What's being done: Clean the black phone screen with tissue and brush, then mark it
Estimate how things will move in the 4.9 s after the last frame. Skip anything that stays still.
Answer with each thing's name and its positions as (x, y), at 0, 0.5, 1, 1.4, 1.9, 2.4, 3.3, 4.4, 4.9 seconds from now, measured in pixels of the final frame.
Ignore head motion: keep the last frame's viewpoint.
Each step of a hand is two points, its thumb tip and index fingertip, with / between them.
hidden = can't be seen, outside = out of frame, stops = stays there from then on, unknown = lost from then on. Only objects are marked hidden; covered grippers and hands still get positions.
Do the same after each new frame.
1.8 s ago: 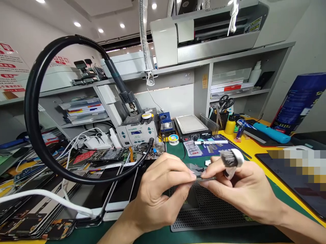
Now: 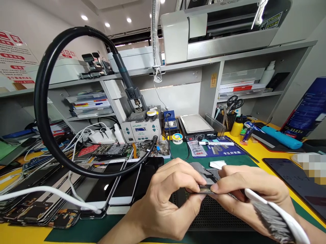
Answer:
black phone screen with silver back: (203, 178) (203, 177) (199, 165) (197, 161) (196, 156) (196, 153) (167, 162) (146, 157) (147, 158)
white toothbrush: (270, 213) (276, 211) (264, 197) (249, 148) (241, 155) (244, 155) (204, 164) hidden hidden
left hand: (199, 195)/(204, 195) (196, 196)/(201, 194) (190, 186)/(204, 186) (189, 189)/(201, 189) (185, 183)/(201, 185) (176, 175)/(175, 157) (156, 145)/(177, 146) (135, 145)/(156, 139) (137, 145)/(156, 140)
right hand: (215, 188)/(215, 196) (217, 189)/(217, 196) (217, 194)/(216, 175) (227, 159)/(232, 174) (217, 171)/(227, 185) (219, 171)/(224, 184) (201, 170)/(203, 188) unknown

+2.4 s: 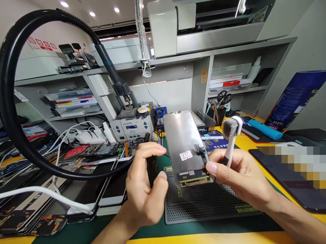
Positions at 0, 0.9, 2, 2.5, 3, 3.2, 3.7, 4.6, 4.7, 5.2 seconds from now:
black phone screen with silver back: (185, 148) (156, 159) (134, 155) (134, 156) (134, 155) (134, 155) (138, 155) (146, 157) (147, 157) (149, 156)
white toothbrush: (230, 148) (194, 159) hidden hidden (184, 180) (185, 173) (198, 180) (192, 174) (192, 174) (191, 168)
left hand: (164, 171)/(163, 153) (144, 143)/(167, 142) (121, 143)/(144, 136) (123, 143)/(144, 137) (123, 144)/(144, 137) (122, 143)/(143, 137) (127, 140)/(146, 136) (133, 139)/(149, 142) stops
right hand: (206, 164)/(212, 176) (190, 165)/(192, 182) unknown

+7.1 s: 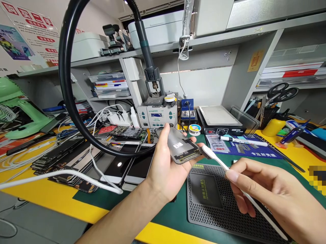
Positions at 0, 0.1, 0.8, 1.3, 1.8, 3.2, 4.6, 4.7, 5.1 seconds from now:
black phone screen with silver back: (181, 146) (181, 146) (180, 145) (180, 146) (178, 144) (190, 140) (199, 151) (201, 155) (204, 157)
white toothbrush: (235, 178) (235, 178) (242, 180) (242, 181) (241, 175) (233, 164) (236, 155) (238, 150) (240, 152)
left hand: (170, 125)/(184, 130) (169, 125)/(184, 130) (168, 128)/(185, 134) (167, 127)/(189, 134) (166, 123)/(189, 124) (207, 144)/(211, 140) (215, 159)/(215, 155) (217, 162)/(216, 156) (221, 166)/(220, 160)
right hand: (225, 177)/(232, 193) (226, 176)/(233, 193) (233, 169)/(239, 190) (235, 171)/(241, 191) (235, 181)/(238, 191) (236, 171)/(236, 176) (237, 163)/(238, 168) (240, 158)/(240, 163) (243, 159)/(241, 163)

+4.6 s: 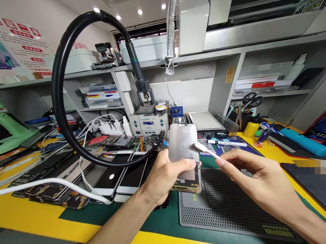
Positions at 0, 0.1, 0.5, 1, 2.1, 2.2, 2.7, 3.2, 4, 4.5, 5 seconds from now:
black phone screen with silver back: (184, 156) (187, 159) (189, 160) (193, 164) (197, 175) (198, 175) (181, 155) (185, 159) (188, 162) (195, 170) (195, 171)
white toothbrush: (216, 157) (217, 153) (219, 153) (230, 141) (216, 150) (219, 143) (235, 148) (233, 143) hidden hidden hidden
white tissue: hidden hidden hidden (229, 165) (229, 165) (229, 165) (229, 165) (229, 165) (195, 145) (195, 145) hidden
left hand: (197, 161)/(198, 158) (199, 164)/(200, 159) (202, 167)/(202, 163) (208, 173)/(204, 173) (213, 186)/(207, 178) (213, 187)/(208, 177) (196, 158)/(190, 150) (197, 161)/(193, 154) (180, 142)/(203, 154) (176, 144)/(212, 164) (180, 144)/(211, 159)
right hand: (217, 163)/(219, 168) (219, 159)/(220, 163) (221, 160)/(221, 163) (229, 149)/(228, 152) (220, 152)/(221, 158) (220, 151)/(221, 157) (238, 146)/(241, 154) (234, 147)/(236, 142) (201, 140)/(203, 142) (195, 147)/(198, 138) unknown

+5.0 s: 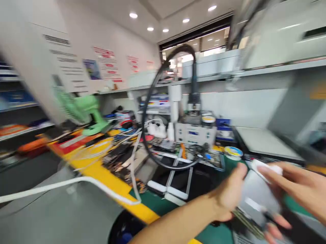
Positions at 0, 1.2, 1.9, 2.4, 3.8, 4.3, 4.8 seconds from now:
black phone screen with silver back: (257, 202) (259, 189) (239, 175) (249, 179) (244, 182) (254, 183) (253, 183)
white tissue: hidden (266, 182) (280, 202) stops
white marker pen: outside outside outside (287, 172) outside outside outside
left hand: (237, 165)/(284, 196) (246, 165)/(280, 187) (234, 159)/(244, 162) (235, 159)/(265, 174) (245, 163)/(250, 173) (255, 174)/(243, 169) (253, 175)/(240, 172)

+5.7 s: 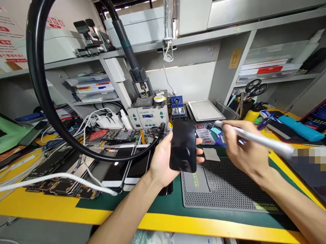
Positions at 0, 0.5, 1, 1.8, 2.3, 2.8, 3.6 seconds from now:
black phone screen with silver back: (183, 146) (179, 141) (185, 152) (187, 145) (187, 146) (186, 145) (179, 141)
white marker pen: (254, 138) (237, 132) (275, 144) (256, 145) (254, 145) (257, 148) (240, 145)
left hand: (174, 132)/(196, 134) (172, 130)/(189, 133) (187, 142)/(185, 144) (177, 134)/(197, 135) (179, 134)/(198, 135) (177, 133)/(195, 132) (169, 131)/(186, 128)
right hand: (228, 133)/(225, 128) (217, 130)/(216, 128) (230, 127)/(229, 125) (213, 138)/(211, 137) (211, 140)/(207, 137) (218, 140)/(214, 135) (209, 140)/(207, 138)

